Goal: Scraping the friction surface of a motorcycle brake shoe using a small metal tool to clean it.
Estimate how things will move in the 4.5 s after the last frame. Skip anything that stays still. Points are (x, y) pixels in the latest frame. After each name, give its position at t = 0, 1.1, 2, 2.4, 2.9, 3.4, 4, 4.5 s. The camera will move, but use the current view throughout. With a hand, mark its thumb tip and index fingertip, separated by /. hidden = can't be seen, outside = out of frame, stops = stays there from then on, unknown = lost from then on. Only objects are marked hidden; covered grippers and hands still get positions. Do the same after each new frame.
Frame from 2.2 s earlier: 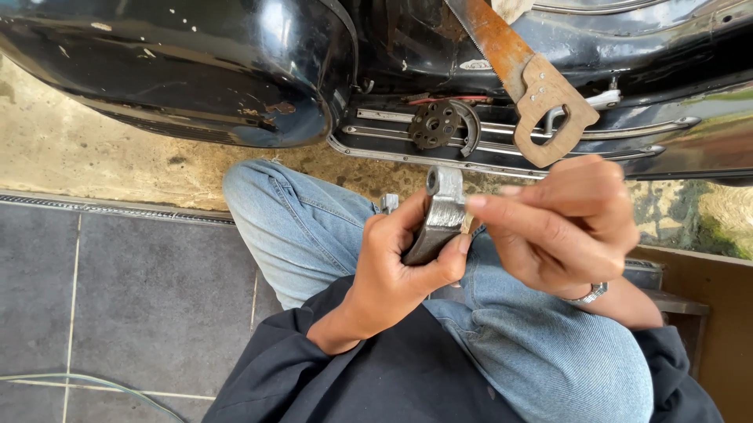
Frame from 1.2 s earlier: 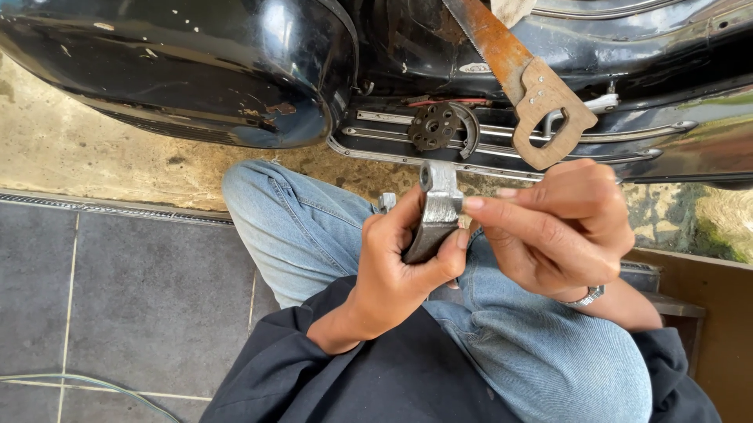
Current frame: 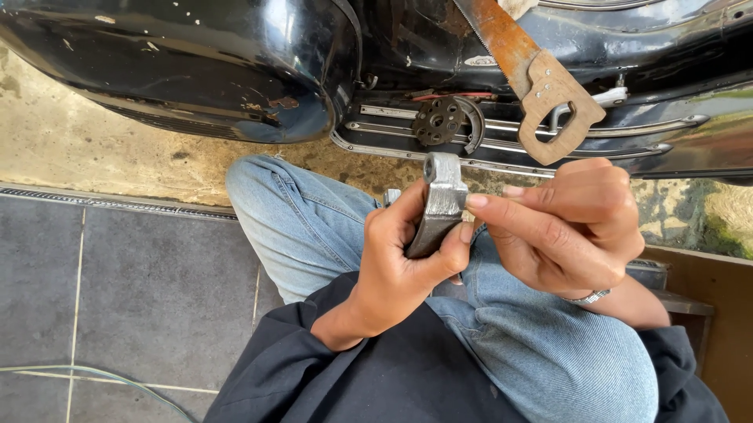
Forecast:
curved metal brake shoe: (438, 214) (443, 214) (441, 213) (440, 213) (454, 227) (464, 253) (476, 268) (479, 229)
small thin metal scraper: (478, 220) (481, 224) (481, 224) (476, 229) (490, 221) (567, 179) (547, 162) (544, 163)
left hand: (473, 238)/(463, 218) (475, 242)/(463, 223) (474, 238)/(465, 219) (472, 237)/(467, 215) (480, 256)/(475, 215) (483, 290)/(489, 242) (502, 301)/(494, 253) (499, 259)/(500, 233)
right hand: (480, 195)/(485, 206) (483, 202)/(489, 207) (478, 200)/(487, 205) (470, 204)/(476, 205) (487, 196)/(497, 200) (576, 176)/(576, 160) (551, 164)/(550, 149) (548, 161)/(548, 144)

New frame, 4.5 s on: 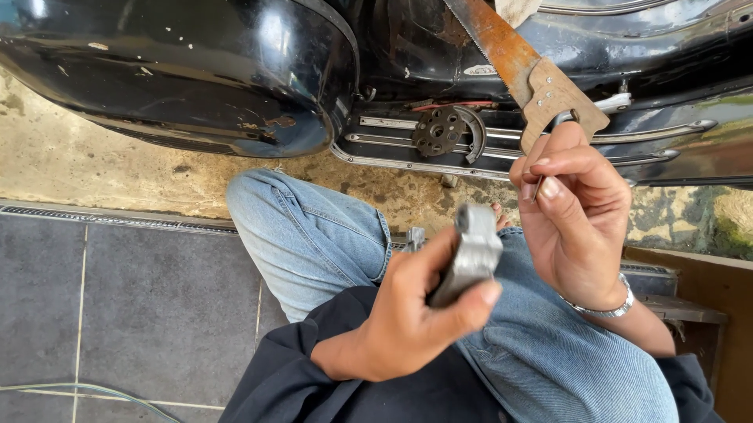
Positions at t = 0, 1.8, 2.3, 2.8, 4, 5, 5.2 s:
curved metal brake shoe: (469, 258) (463, 216) (458, 216) (464, 215) (457, 221) (455, 272) (451, 275)
small thin metal scraper: (537, 189) (515, 188) (506, 193) (520, 191) (511, 195) (528, 248) (494, 249)
right hand: (540, 187)/(540, 171) (493, 203)/(487, 176) (487, 210)/(479, 185) (496, 205)/(492, 180) (490, 208)/(486, 187) (516, 266)/(516, 223) (500, 263)/(499, 234)

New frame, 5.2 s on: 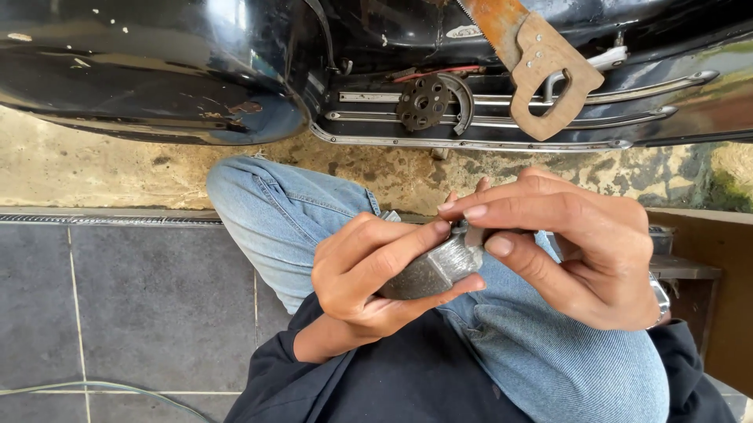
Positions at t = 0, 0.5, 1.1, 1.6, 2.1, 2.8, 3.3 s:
curved metal brake shoe: (433, 266) (439, 280) (437, 275) (427, 284) (425, 292) (411, 288) (406, 283)
small thin metal scraper: (478, 235) (472, 248) (461, 242) (459, 259) (456, 268) (447, 267) (440, 257)
left hand: (483, 273)/(442, 227) (481, 272)/(447, 239) (474, 257)/(437, 233) (471, 271)/(436, 240) (471, 279)/(434, 253) (464, 280)/(425, 248) (456, 271)/(417, 242)
right hand: (485, 250)/(482, 219) (480, 241)/(472, 230) (466, 233)/(466, 217) (468, 254)/(461, 240) (474, 254)/(463, 249) (465, 257)/(450, 252) (453, 248)/(445, 238)

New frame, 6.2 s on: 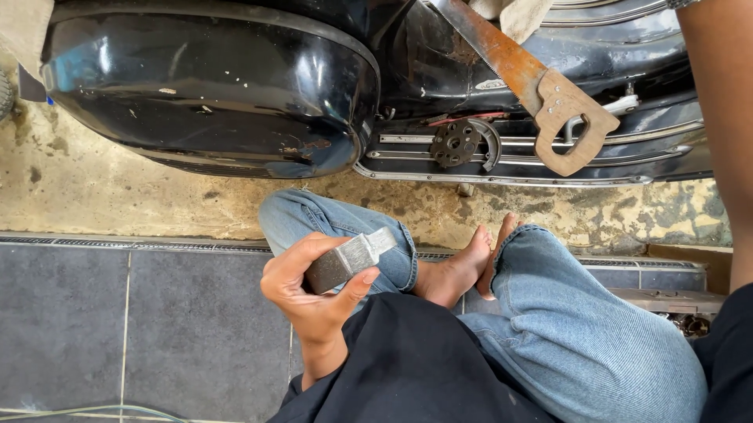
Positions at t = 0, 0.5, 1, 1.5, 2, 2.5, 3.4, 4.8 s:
curved metal brake shoe: (346, 261) (347, 260) (358, 261) (414, 291) (422, 299) (429, 299) (423, 296) (413, 294)
small thin metal scraper: hidden hidden hidden (465, 274) (489, 255) (465, 269) (461, 276) (451, 287)
left hand: (380, 268)/(352, 249) (381, 267)/(352, 250) (399, 269)/(368, 250) (462, 294)/(425, 261) (470, 296)/(434, 262) (476, 295)/(437, 261) (468, 282)/(430, 258) (458, 281)/(421, 262)

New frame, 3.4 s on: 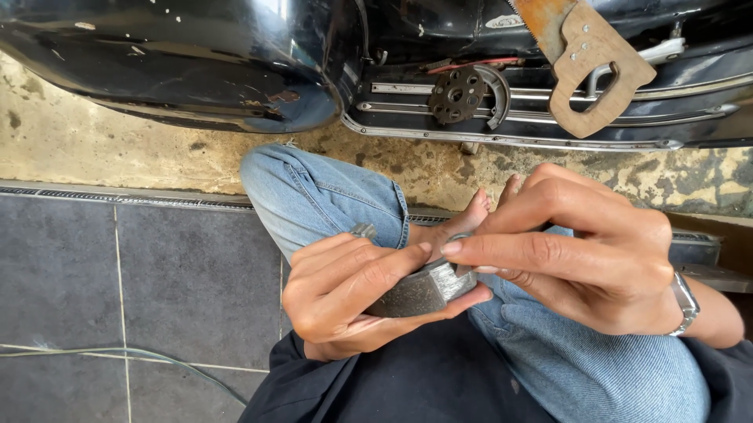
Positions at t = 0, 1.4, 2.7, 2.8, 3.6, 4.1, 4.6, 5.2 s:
small thin metal scraper: (468, 269) (456, 282) (474, 281) (476, 280) (474, 282) (474, 278) (461, 258) (457, 266)
left hand: (476, 274)/(431, 246) (464, 272)/(419, 251) (480, 316)/(434, 279) (480, 311)/(434, 277) (483, 298)/(431, 259) (485, 292)/(437, 258) (478, 278)/(430, 247) (477, 279)/(430, 247)
right hand: (479, 266)/(460, 250) (466, 271)/(452, 268) (483, 279)/(474, 260) (489, 275)/(477, 258) (485, 271)/(480, 258) (480, 270)/(478, 256) (469, 251)/(466, 238) (469, 247)/(455, 241)

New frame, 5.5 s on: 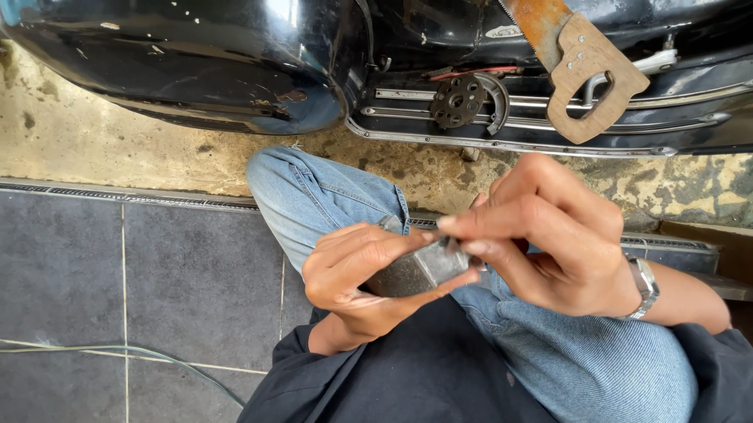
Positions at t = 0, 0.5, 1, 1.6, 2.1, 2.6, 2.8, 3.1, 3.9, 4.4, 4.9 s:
curved metal brake shoe: (416, 270) (410, 278) (423, 295) (427, 299) (432, 302) (433, 275) (460, 257) (479, 245) (473, 259) (462, 263) (462, 261)
small thin metal scraper: (454, 244) (459, 274) (494, 276) (504, 281) (506, 283) (503, 249) (533, 205) (567, 188) (553, 232) (509, 218) (508, 208)
left hand: (477, 266)/(431, 238) (475, 283)/(433, 250) (484, 306)/(446, 259) (483, 305)/(439, 267) (482, 311)/(439, 273) (485, 289)/(440, 259) (430, 255)/(472, 247) (456, 259)/(498, 219) (494, 309)/(444, 261) (491, 298)/(466, 198) (485, 297)/(464, 199)
right hand: (460, 237)/(454, 226) (467, 256)/(458, 248) (502, 267)/(494, 252) (514, 270)/(505, 259) (517, 274)/(507, 260) (514, 241)/(505, 228) (542, 192)/(539, 180) (570, 183)/(577, 156) (519, 243)/(508, 259) (485, 230)/(466, 239) (477, 226)/(465, 232)

